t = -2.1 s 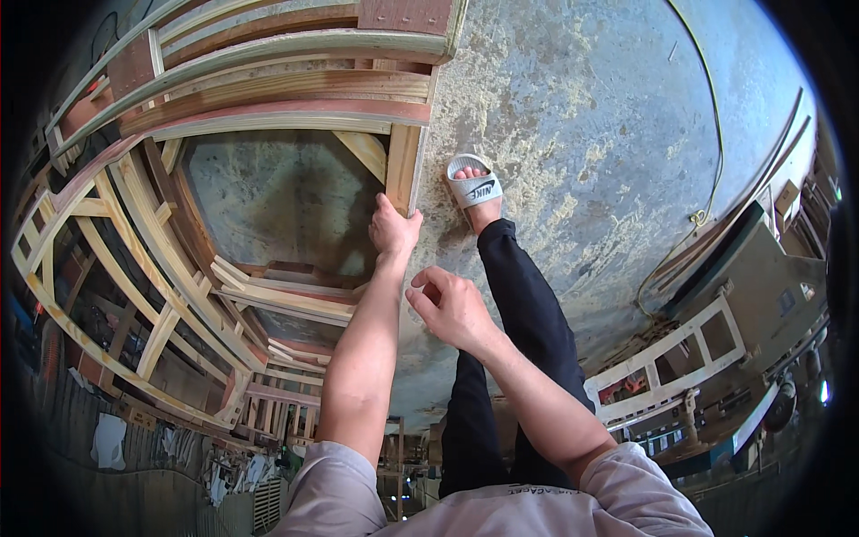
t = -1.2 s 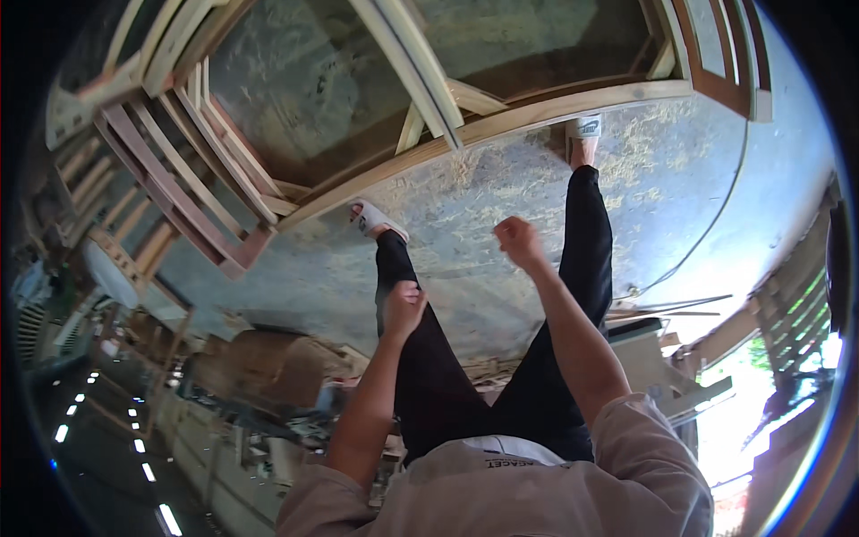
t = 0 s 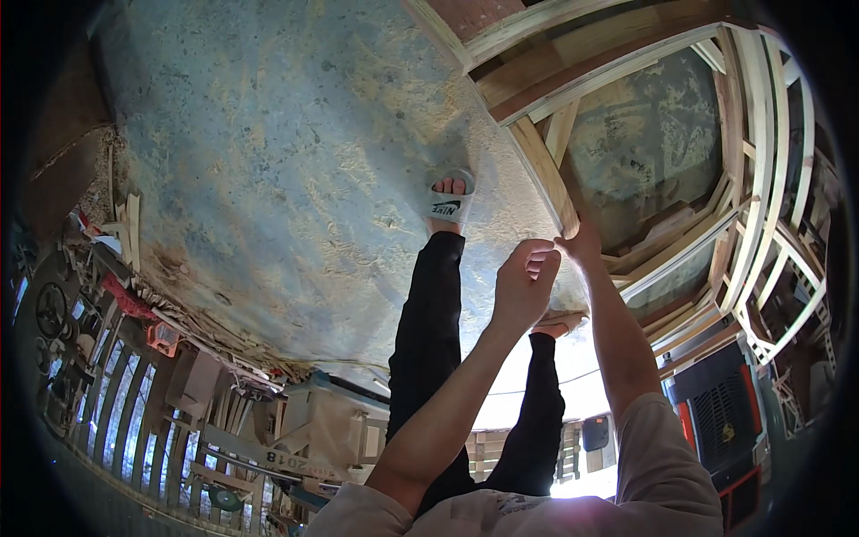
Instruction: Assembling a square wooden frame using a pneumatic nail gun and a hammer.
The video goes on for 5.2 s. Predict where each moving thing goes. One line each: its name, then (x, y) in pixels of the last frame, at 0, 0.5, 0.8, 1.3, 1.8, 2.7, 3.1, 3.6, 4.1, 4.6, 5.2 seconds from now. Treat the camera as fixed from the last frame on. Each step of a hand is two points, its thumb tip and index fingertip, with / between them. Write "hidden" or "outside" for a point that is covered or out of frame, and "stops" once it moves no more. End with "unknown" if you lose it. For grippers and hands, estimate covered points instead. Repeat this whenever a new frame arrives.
left hand: (557, 256)/(554, 249) (562, 261)/(558, 253) (567, 262)/(562, 255) (564, 262)/(563, 253) (560, 263)/(556, 254) (538, 183)/(510, 124) (540, 182)/(512, 123) (517, 180)/(485, 122) (503, 166)/(478, 105) (662, 467)/(661, 457) (698, 517)/(690, 520)
right hand: (556, 239)/(577, 209) (557, 239)/(573, 211) (559, 238)/(574, 211) (554, 241)/(571, 214) (560, 263)/(585, 235) (679, 66)/(651, 60) (675, 69)/(647, 77) (664, 90)/(631, 85) (572, 291)/(582, 279) (541, 407)/(547, 403) (542, 410)/(547, 405)

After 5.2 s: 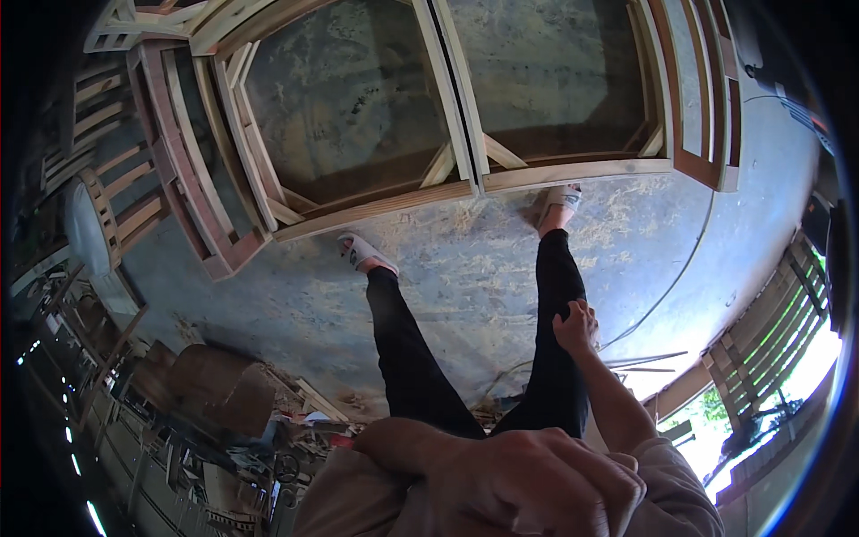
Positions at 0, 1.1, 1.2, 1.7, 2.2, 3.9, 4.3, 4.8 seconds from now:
square wooden frame: (557, 74) (562, 41) (588, 30) (125, 513) (59, 346) hidden hidden hidden
left hand: outside (398, 366)/(405, 364) (387, 377)/(394, 373) (319, 401)/(323, 401) (101, 394)/(101, 384) unknown
right hand: (560, 318)/(570, 306) (632, 181)/(635, 141) (672, 118)/(682, 96) unknown

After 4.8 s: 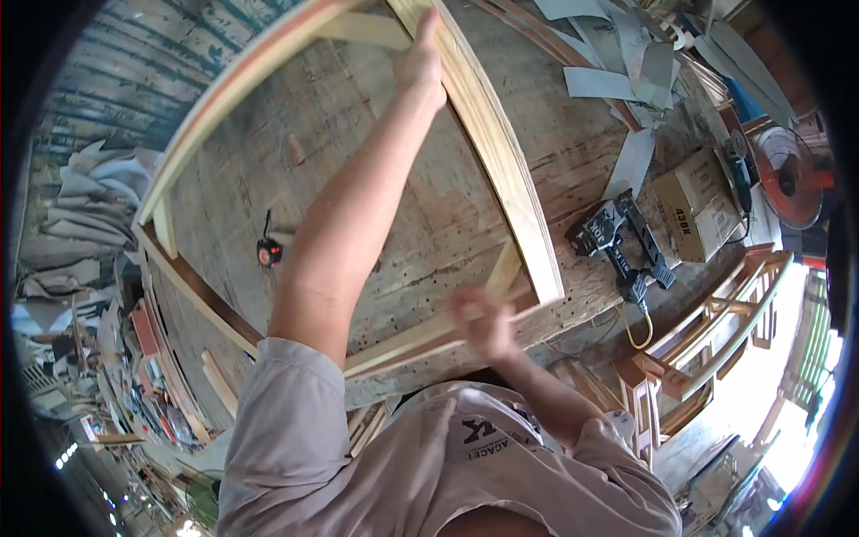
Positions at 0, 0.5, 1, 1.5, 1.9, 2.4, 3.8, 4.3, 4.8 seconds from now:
square wooden frame: (349, 195) (374, 224) (369, 242) (392, 242) (392, 237) (391, 246) (402, 250) stops
orange and black tape measure: (270, 251) (270, 251) (272, 254) (304, 265) (340, 281) stops
curved wooden slat: (221, 379) (221, 379) (221, 379) (221, 379) (221, 379) (221, 379) (244, 373) (233, 376) (434, 329)
left hand: (430, 12)/(440, 35) (394, 94)/(397, 97) (267, 257)/(267, 246) (314, 279)/(302, 253) (306, 312)/(287, 298) (373, 373)/(366, 364) (244, 407)/(239, 407) (238, 383)/(240, 381) (439, 333)/(416, 324)
right hand: (453, 307)/(457, 298) (523, 232)/(545, 209) (477, 316)/(482, 275) (467, 347)/(464, 337) (480, 346)/(483, 330) (484, 340)/(484, 326) (527, 328)/(529, 316) (507, 371)/(516, 363) (617, 294)/(621, 290)

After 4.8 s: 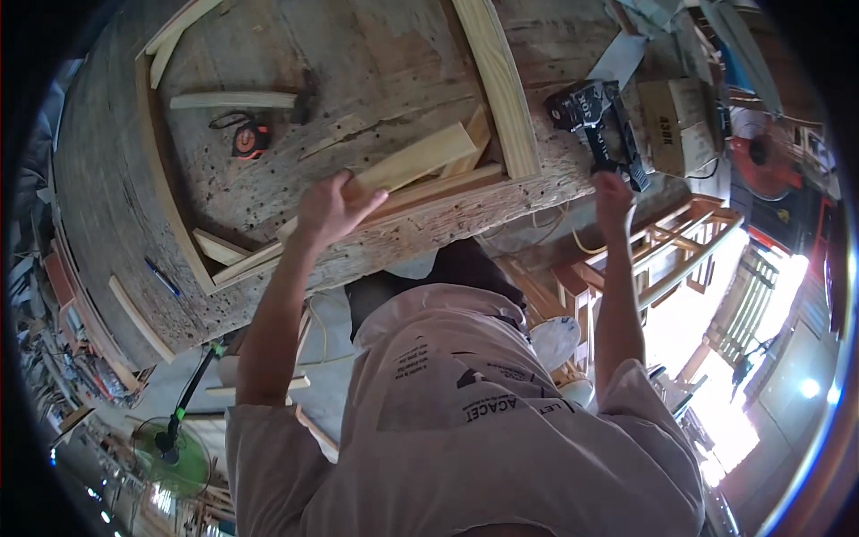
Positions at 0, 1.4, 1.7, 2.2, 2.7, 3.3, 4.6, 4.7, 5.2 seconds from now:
curved wooden slat: (383, 179) (487, 158) (471, 184) (430, 170) (476, 155) (466, 166) (497, 159) (496, 157) (383, 197)
black pneumatic nail gun: (600, 128) (600, 128) (600, 128) (600, 128) (600, 128) (597, 123) (600, 126) (597, 124) (631, 135)
left hand: (379, 198)/(347, 190) (371, 183)/(341, 141) (424, 220)/(418, 165) (398, 190)/(389, 180) (450, 200)/(412, 189) (452, 197)/(410, 187) (450, 199)/(407, 190) (454, 198)/(409, 190) (462, 195)/(421, 182)
right hand: (592, 176)/(595, 174) (471, 200)/(460, 173) (487, 197)/(469, 180) (575, 115)/(569, 112) (603, 139)/(604, 136) (584, 133)/(600, 125) (579, 135)/(604, 118) (578, 135)/(604, 117) (627, 141)/(634, 130)

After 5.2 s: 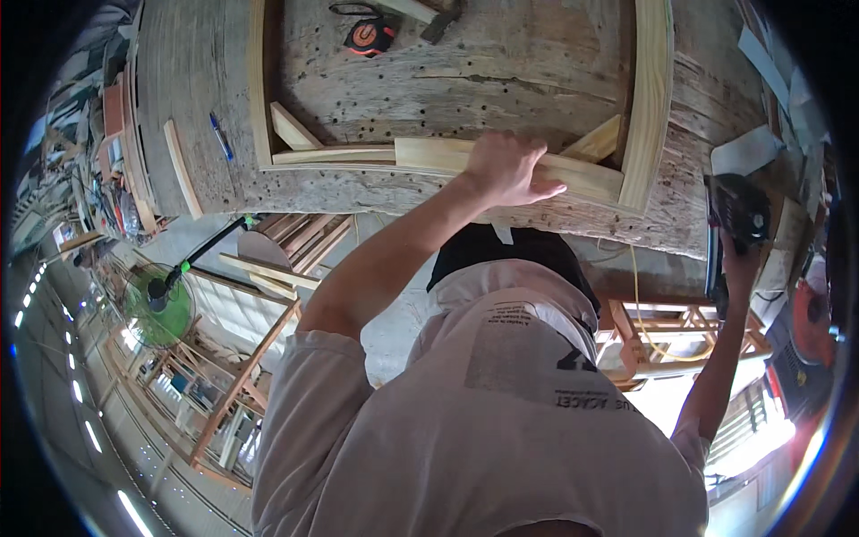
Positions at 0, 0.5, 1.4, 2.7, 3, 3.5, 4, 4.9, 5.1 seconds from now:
curved wooden slat: (510, 164) (509, 161) (508, 168) (514, 161) (510, 157) (467, 153) (504, 161) (507, 173) (508, 172)
black pneumatic nail gun: (735, 231) (738, 234) (671, 89) (637, 131) (537, 170) (264, 198) (612, 344) (688, 253) (682, 249)
left hand: (561, 191)/(528, 158) (567, 192)/(531, 153) (560, 191)/(526, 161) (574, 196)/(539, 163) (563, 196)/(534, 153) (528, 185)/(520, 153) (561, 207)/(545, 152) (556, 202)/(547, 163) (560, 204)/(550, 163)
right hand: (726, 230)/(736, 225) (752, 223)/(757, 231) (693, 105)/(689, 47) (696, 169)/(691, 146) (665, 194)/(656, 157) (484, 279)/(506, 262) (662, 346)/(662, 347) (719, 282)/(679, 260) (717, 283)/(678, 256)

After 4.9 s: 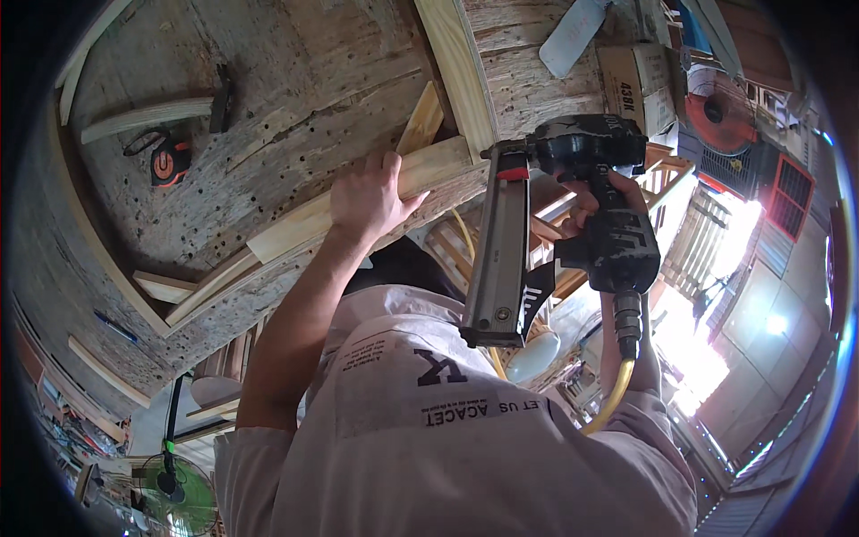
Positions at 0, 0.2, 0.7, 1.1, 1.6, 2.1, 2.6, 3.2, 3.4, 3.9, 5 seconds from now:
curved wooden slat: (360, 199) (359, 198) (360, 198) (360, 197) (362, 179) (366, 168) (373, 163) (365, 150) (366, 156) (358, 162) (319, 184)
black pneumatic nail gun: (570, 212) (569, 213) (574, 202) (559, 208) (520, 257) (444, 252) (426, 258) (398, 269) (388, 273) (364, 288) (321, 308)
left hand: (419, 193)/(389, 166) (423, 193)/(392, 164) (419, 197)/(391, 165) (419, 196)/(390, 166) (411, 193)/(379, 151) (411, 176)/(378, 144) (406, 184)/(372, 143) (295, 190)/(289, 172) (312, 192)/(298, 170) (333, 207)/(295, 171) (267, 228)/(259, 197)
right hand: (614, 171)/(564, 176) (613, 173)/(560, 173) (619, 172)/(561, 167) (606, 170)/(566, 175) (522, 262)/(513, 249) (468, 258)/(449, 238) (454, 265)/(435, 243) (425, 277)/(405, 252) (414, 279)/(396, 261) (390, 294)/(369, 276) (346, 316)/(327, 290)

